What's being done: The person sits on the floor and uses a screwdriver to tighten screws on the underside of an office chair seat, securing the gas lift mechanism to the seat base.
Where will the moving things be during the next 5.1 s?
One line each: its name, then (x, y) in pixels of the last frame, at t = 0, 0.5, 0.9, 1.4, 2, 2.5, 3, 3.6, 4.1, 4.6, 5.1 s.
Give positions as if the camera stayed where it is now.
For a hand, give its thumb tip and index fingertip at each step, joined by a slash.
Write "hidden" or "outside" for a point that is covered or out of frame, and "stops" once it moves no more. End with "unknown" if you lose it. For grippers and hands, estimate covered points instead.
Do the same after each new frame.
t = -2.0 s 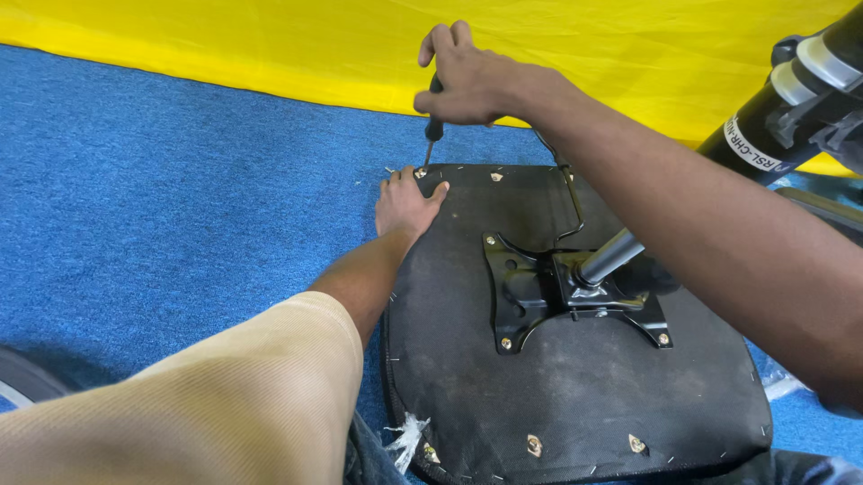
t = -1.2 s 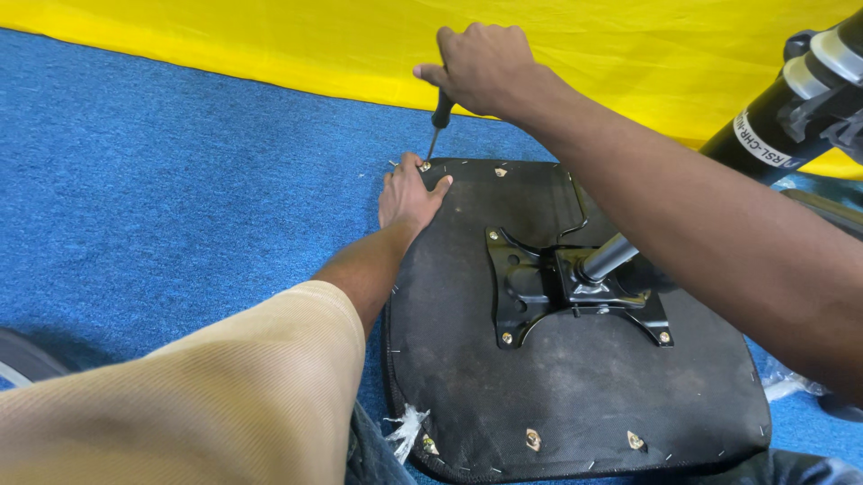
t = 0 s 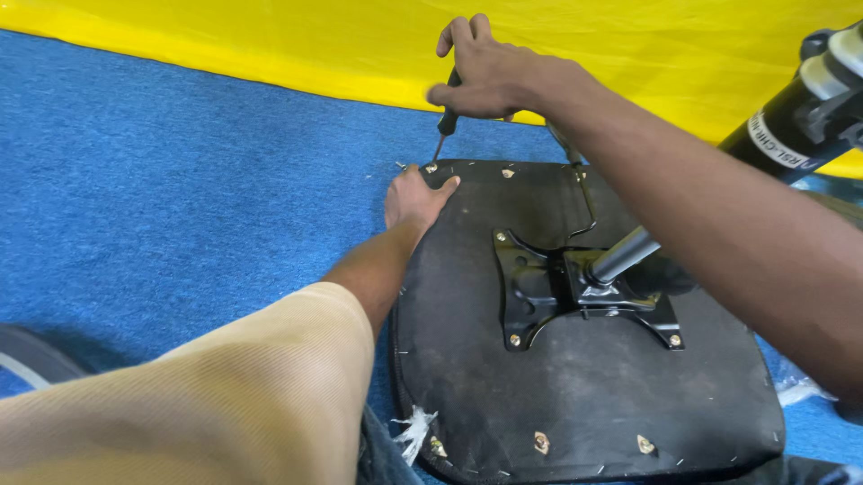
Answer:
right hand: (440, 100)/(457, 54) (430, 89)/(450, 49) (448, 72)/(478, 51) (434, 104)/(450, 55) (443, 107)/(447, 56) (445, 101)/(448, 58) (429, 96)/(435, 69) (442, 87)/(475, 64) (426, 73)/(468, 69) (431, 68)/(479, 58) (430, 104)/(452, 62)

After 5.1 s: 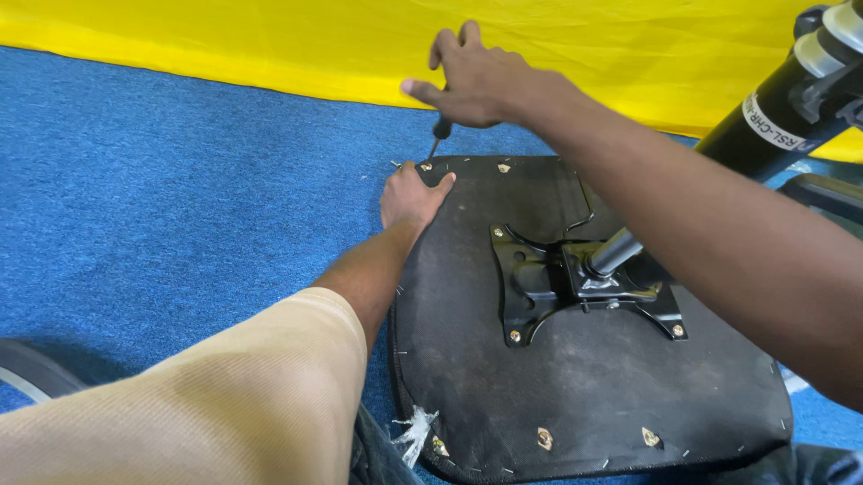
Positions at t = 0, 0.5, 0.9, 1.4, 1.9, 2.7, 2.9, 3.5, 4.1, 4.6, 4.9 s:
right hand: (420, 103)/(441, 61) (424, 103)/(456, 54) (428, 85)/(464, 69) (415, 73)/(454, 66) (446, 68)/(489, 83) (424, 109)/(433, 67) (429, 82)/(472, 77) (450, 103)/(488, 76) (432, 98)/(475, 89) (431, 88)/(470, 89) (437, 128)/(441, 64)

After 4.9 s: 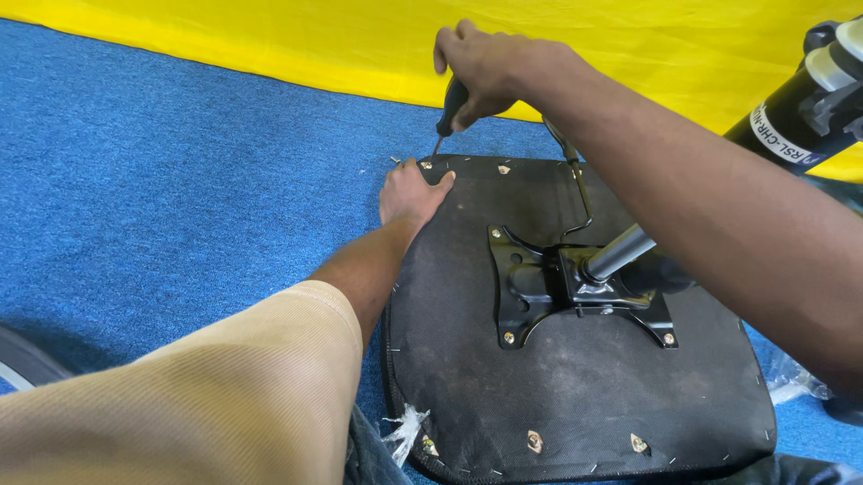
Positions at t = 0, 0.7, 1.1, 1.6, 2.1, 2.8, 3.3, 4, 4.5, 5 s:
black-handled screwdriver: (446, 123) (451, 128) (454, 129) (458, 135) (448, 130) (457, 134) (449, 135) (461, 136) (457, 135) (461, 117)
left hand: (453, 178)/(418, 176) (452, 179)/(415, 175) (451, 179)/(415, 175) (453, 178)/(413, 164) (455, 180)/(418, 168) stops
right hand: (446, 123)/(453, 59) (459, 132)/(461, 103) (457, 109)/(476, 108) (469, 143)/(469, 121) (447, 120)/(466, 118) (458, 124)/(488, 125) (454, 126)/(475, 119) (461, 130)/(481, 139) (462, 135)/(483, 121) (459, 112)/(478, 114)

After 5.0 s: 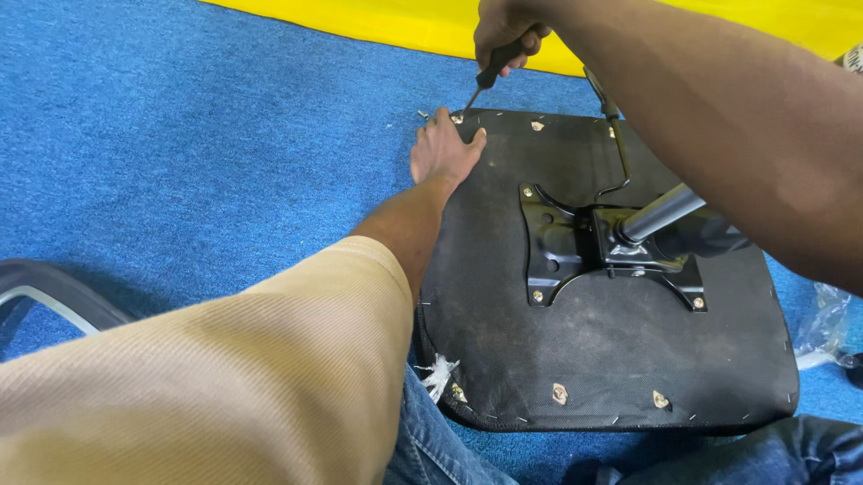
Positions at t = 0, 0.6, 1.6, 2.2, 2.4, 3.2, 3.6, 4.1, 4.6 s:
black-handled screwdriver: (489, 74) (500, 115) (686, 278) (610, 236) (614, 236) (609, 251) (617, 243) (611, 267) (653, 326)
left hand: (484, 136)/(446, 123) (490, 141)/(465, 121) (549, 271)/(539, 216) (445, 312)/(475, 218) (452, 307)/(471, 206) (456, 326)/(472, 235) (477, 326)/(497, 221) (469, 274)/(472, 243) (400, 156)/(397, 126)
right hand: (488, 69)/(507, 70) (511, 113)/(534, 124) (699, 281)/(729, 284) (615, 238)/(637, 237) (619, 235)/(635, 239) (623, 253)/(629, 244) (615, 250)/(636, 247) (618, 263)/(645, 267) (666, 318)/(697, 320)

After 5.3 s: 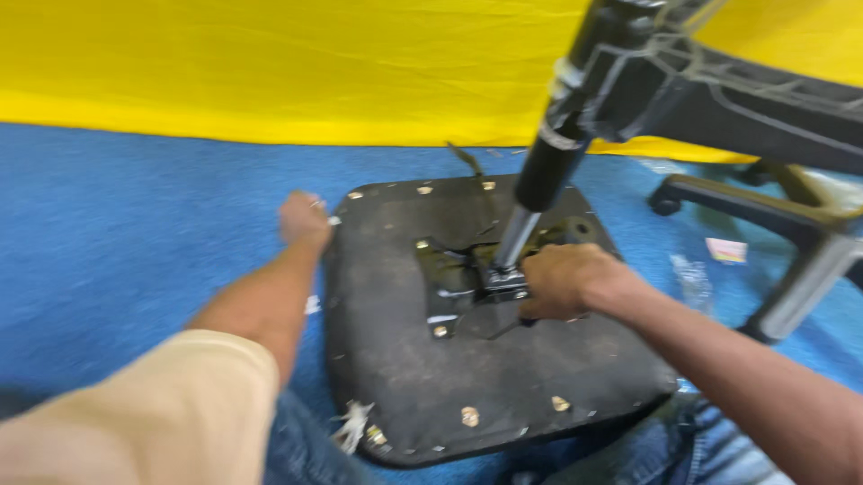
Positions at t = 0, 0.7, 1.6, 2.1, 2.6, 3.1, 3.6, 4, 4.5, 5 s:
black-handled screwdriver: (526, 319) (523, 329) (441, 192) (428, 160) (432, 159) (433, 159) (429, 165) (428, 148) stops
left hand: (317, 204)/(309, 204) (401, 185)/(400, 179) (410, 191)/(405, 188) (420, 195)/(416, 190) (419, 195)/(415, 188) (421, 194)/(418, 187) (423, 195)/(419, 188) (428, 195)/(418, 188) (420, 196)/(420, 185) (427, 191)/(421, 187)
right hand: (525, 312)/(553, 300) (524, 325)/(557, 327) (455, 184)/(475, 161) (449, 141)/(442, 132) (433, 138)/(447, 123) (429, 141)/(445, 124) (428, 164)/(451, 136) (426, 123)/(439, 117) (437, 142)/(449, 126) (410, 107)/(444, 110)

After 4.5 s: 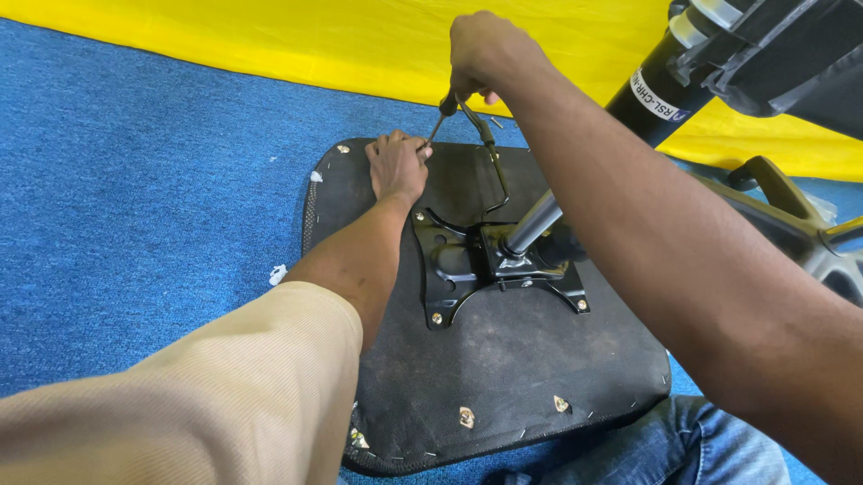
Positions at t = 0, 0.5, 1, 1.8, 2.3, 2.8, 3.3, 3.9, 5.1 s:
right hand: (459, 99)/(475, 83) (435, 53)/(471, 63) (455, 82)/(480, 58) (450, 76)/(477, 76) (455, 89)/(474, 71) (452, 98)/(467, 65) (452, 109)/(475, 56) (446, 89)/(469, 83) (463, 55)/(481, 71)

